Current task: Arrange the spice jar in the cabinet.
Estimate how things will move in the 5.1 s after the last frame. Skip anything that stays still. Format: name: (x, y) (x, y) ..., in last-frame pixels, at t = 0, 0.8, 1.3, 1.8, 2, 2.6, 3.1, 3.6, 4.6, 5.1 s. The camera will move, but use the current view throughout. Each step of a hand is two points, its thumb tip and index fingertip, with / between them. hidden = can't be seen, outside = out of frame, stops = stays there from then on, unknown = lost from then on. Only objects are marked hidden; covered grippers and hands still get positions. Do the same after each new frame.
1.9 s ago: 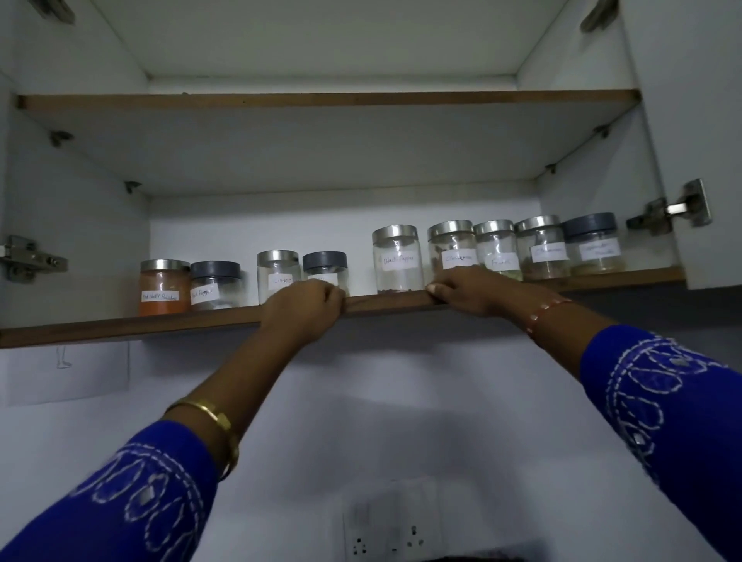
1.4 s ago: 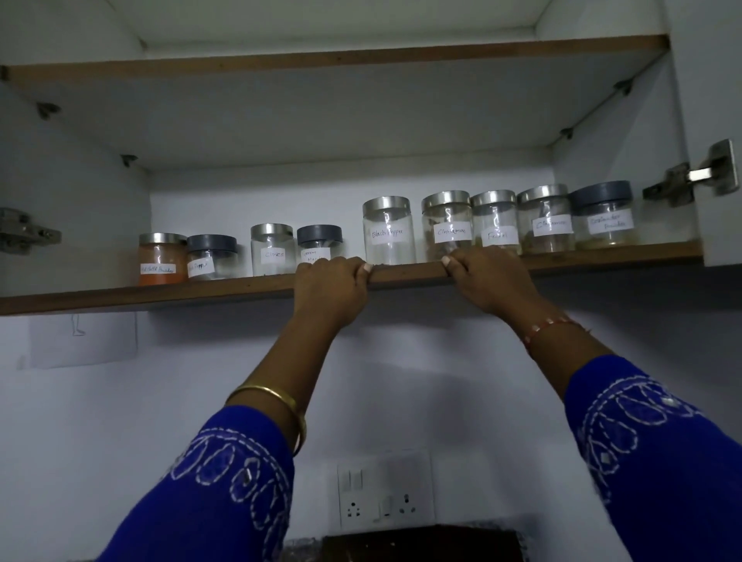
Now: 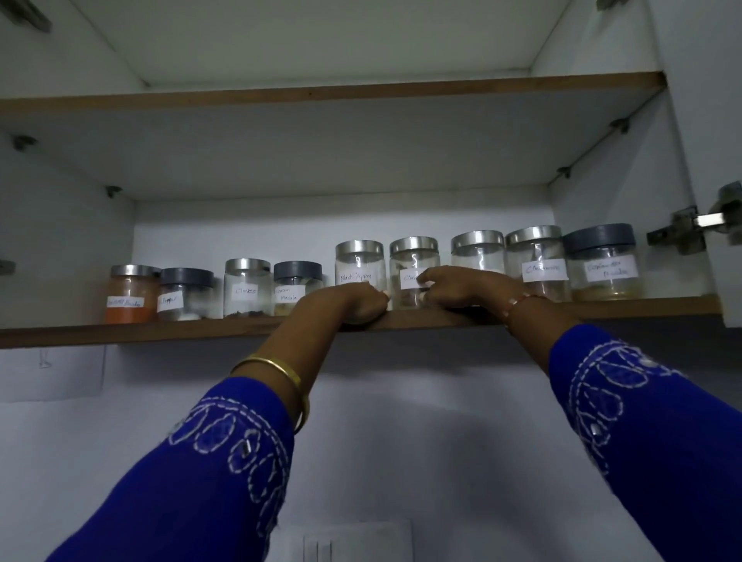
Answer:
steel-lid jar of brown spice: (415, 272) (403, 277) (397, 280) stops

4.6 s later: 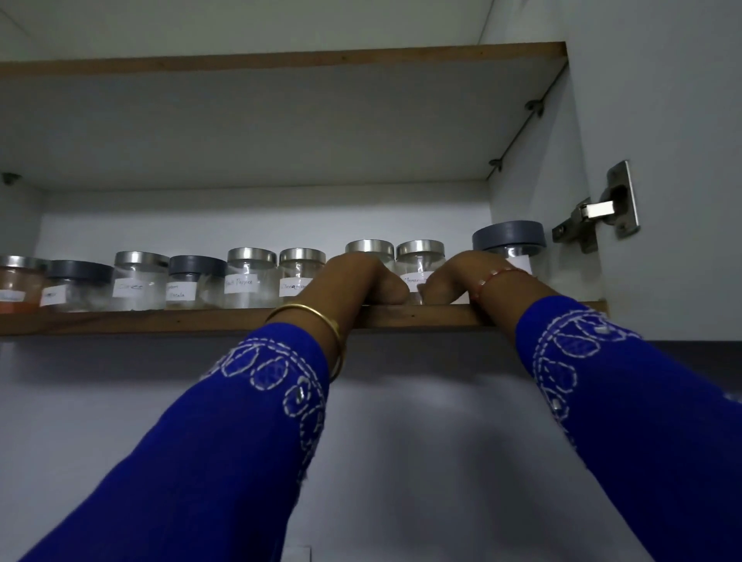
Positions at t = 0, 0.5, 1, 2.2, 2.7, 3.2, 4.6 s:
grey-lid coriander powder jar: (511, 251) (511, 251) (511, 251) (503, 268) (492, 272) (482, 276) (468, 275)

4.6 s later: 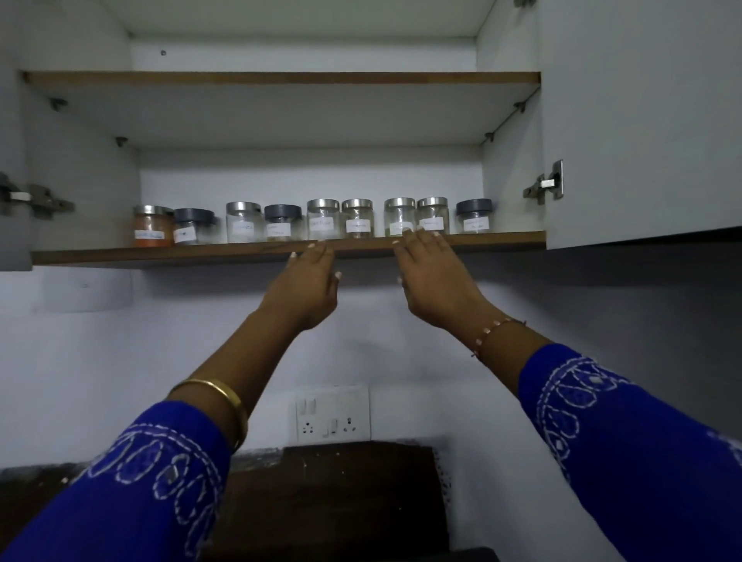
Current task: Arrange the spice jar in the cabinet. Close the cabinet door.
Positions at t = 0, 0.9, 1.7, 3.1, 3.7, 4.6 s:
left wooden cabinet door: (12, 127) (12, 127) outside outside (133, 94) (129, 139)
left hand: (336, 270)/(331, 242) outside unknown
right hand: (403, 273)/(398, 234) (39, 291)/(98, 209) unknown

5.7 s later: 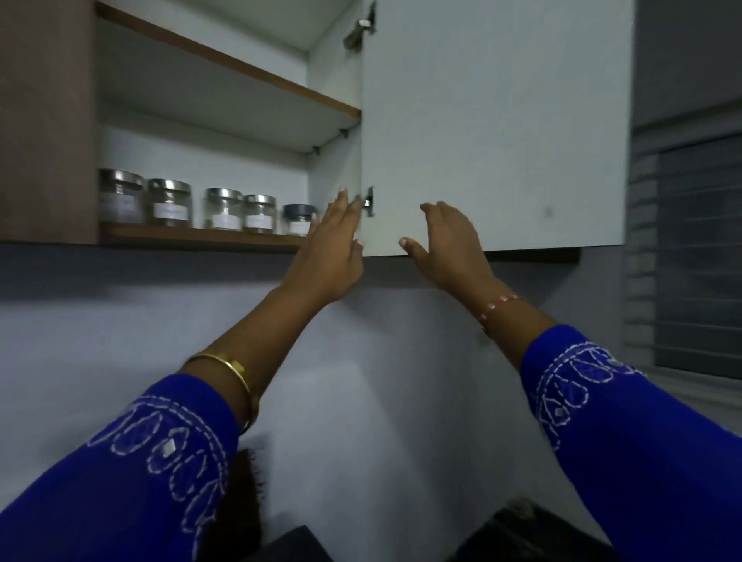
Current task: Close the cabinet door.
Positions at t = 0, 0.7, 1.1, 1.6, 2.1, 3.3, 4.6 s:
right wooden cabinet door: (496, 125) (542, 90) (557, 72) (530, 59) (408, 53) (255, 111) (243, 136)
left hand: (357, 236)/(359, 192) (624, 153)/(620, 108) (655, 130)/(612, 70) (555, 119)/(532, 41) (389, 87)/(381, 31) (94, 205)/(47, 152) (100, 217)/(48, 163)
right hand: (402, 237)/(425, 204) (583, 210)/(607, 178) (569, 212)/(573, 195) (526, 202)/(532, 186) (340, 209)/(395, 157) (148, 243)/(149, 227) (161, 255)/(145, 210)

